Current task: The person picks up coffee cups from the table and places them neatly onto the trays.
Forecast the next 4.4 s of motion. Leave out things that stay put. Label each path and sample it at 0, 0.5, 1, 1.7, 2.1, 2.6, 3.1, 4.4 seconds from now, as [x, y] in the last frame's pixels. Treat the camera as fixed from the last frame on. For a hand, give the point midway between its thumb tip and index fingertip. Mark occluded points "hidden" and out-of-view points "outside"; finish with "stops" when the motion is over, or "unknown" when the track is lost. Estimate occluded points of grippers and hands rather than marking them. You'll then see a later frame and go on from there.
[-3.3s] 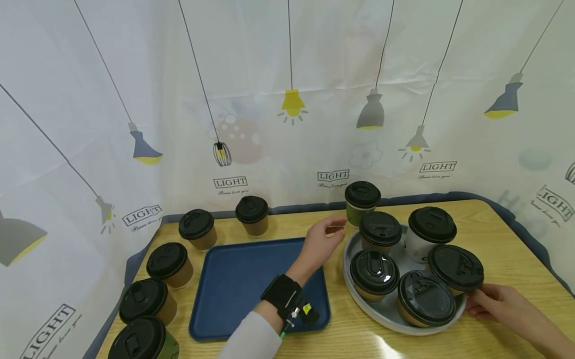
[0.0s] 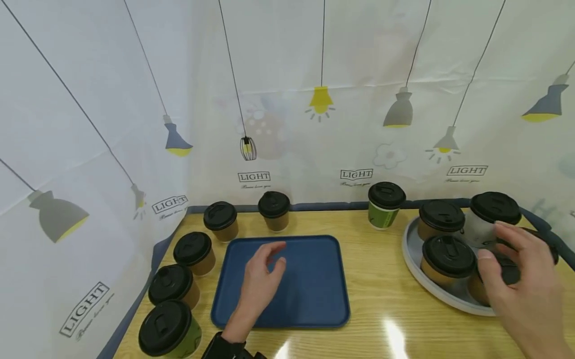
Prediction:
green coffee cup with black lid: [385, 205] [385, 205] [385, 205] [386, 203] [385, 202] [357, 207] [336, 218] [362, 235]
left hand: [287, 247] [247, 250] [240, 254] [236, 255] stops
right hand: [481, 231] [391, 217] [389, 202] [382, 201] [379, 200] [352, 206] [328, 216] [342, 256]

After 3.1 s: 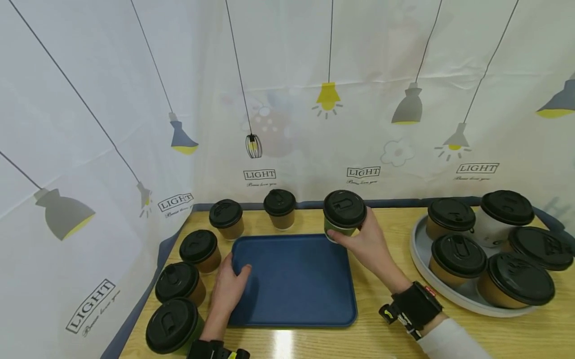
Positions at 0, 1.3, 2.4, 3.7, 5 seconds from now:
blue rectangular tray: [289, 279] [290, 280] [329, 281] stops
green coffee cup with black lid: [343, 216] [369, 234] stops
brown coffee cup with black lid: [280, 209] [280, 209] [280, 209] [280, 209] [301, 207]
left hand: [241, 254] [242, 255] [275, 257] [278, 202] [303, 200]
right hand: [335, 215] [348, 255] [388, 280] stops

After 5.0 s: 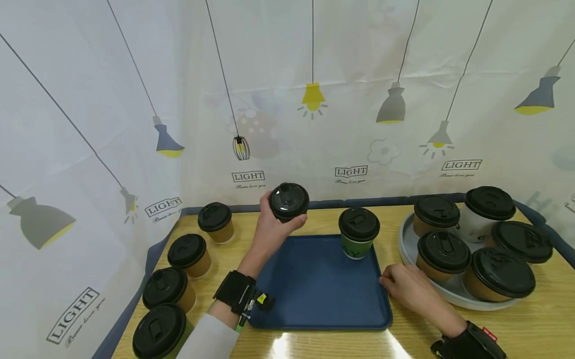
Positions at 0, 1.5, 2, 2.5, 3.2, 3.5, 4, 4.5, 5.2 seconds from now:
brown coffee cup with black lid: [289, 207] [319, 236] stops
left hand: [291, 201] [317, 228] [319, 228] [320, 229] [290, 223] [253, 221] [231, 226] [223, 222] [217, 215]

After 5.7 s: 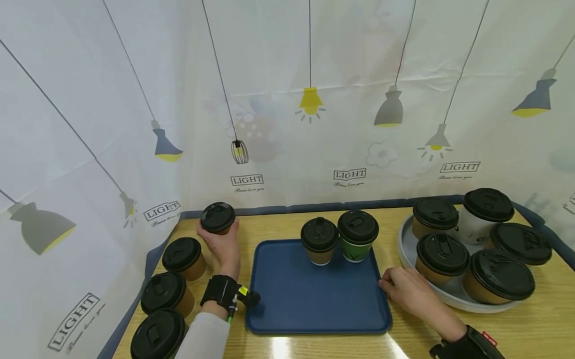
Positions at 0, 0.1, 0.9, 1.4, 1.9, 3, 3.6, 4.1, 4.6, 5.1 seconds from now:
brown coffee cup with black lid: [219, 222] [222, 221] [252, 229] [266, 234] [270, 238] [279, 244] stops
left hand: [222, 216] [226, 214] [253, 221] [267, 224] [271, 230] [279, 236] [275, 235] [263, 233] [250, 233] [213, 230]

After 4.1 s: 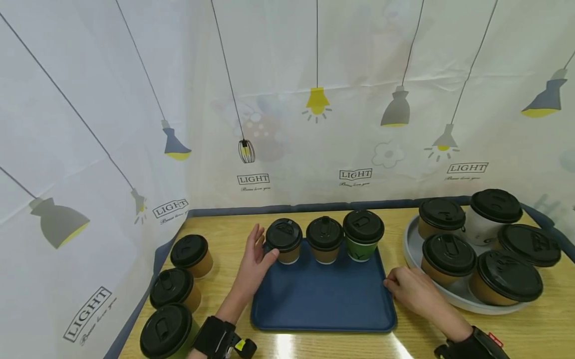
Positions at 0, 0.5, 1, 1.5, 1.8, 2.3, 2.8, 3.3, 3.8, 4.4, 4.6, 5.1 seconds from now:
green coffee cup with black lid: [170, 334] [170, 334] [170, 334] [170, 334] [170, 334] [170, 334] [170, 334] [187, 324] [202, 317] [204, 316] [204, 316] [219, 305]
left hand: [269, 231] [256, 231] [220, 227] [175, 237] [166, 257] [154, 263] [183, 269] [221, 319] [226, 300] [204, 304] [207, 301] [232, 290]

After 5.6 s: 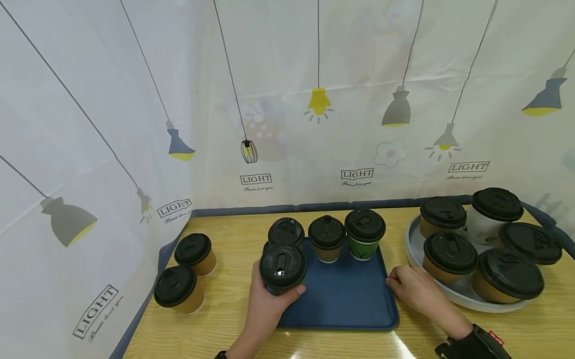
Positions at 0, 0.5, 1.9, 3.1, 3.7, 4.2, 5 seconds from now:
green coffee cup with black lid: [283, 273] [337, 269] [367, 270] stops
brown coffee cup with black lid: [179, 289] [179, 289] [179, 289] [179, 289] [180, 287] [196, 284] [278, 260]
left hand: [291, 263] [339, 260] [349, 271] [173, 275] [181, 275] [201, 271] [280, 249]

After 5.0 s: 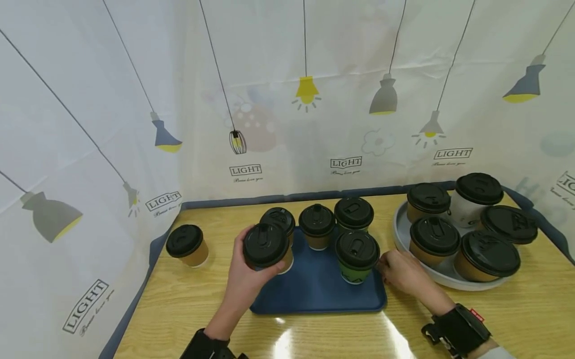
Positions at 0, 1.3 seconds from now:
brown coffee cup with black lid: [268, 249] [314, 262]
left hand: [271, 240] [315, 250]

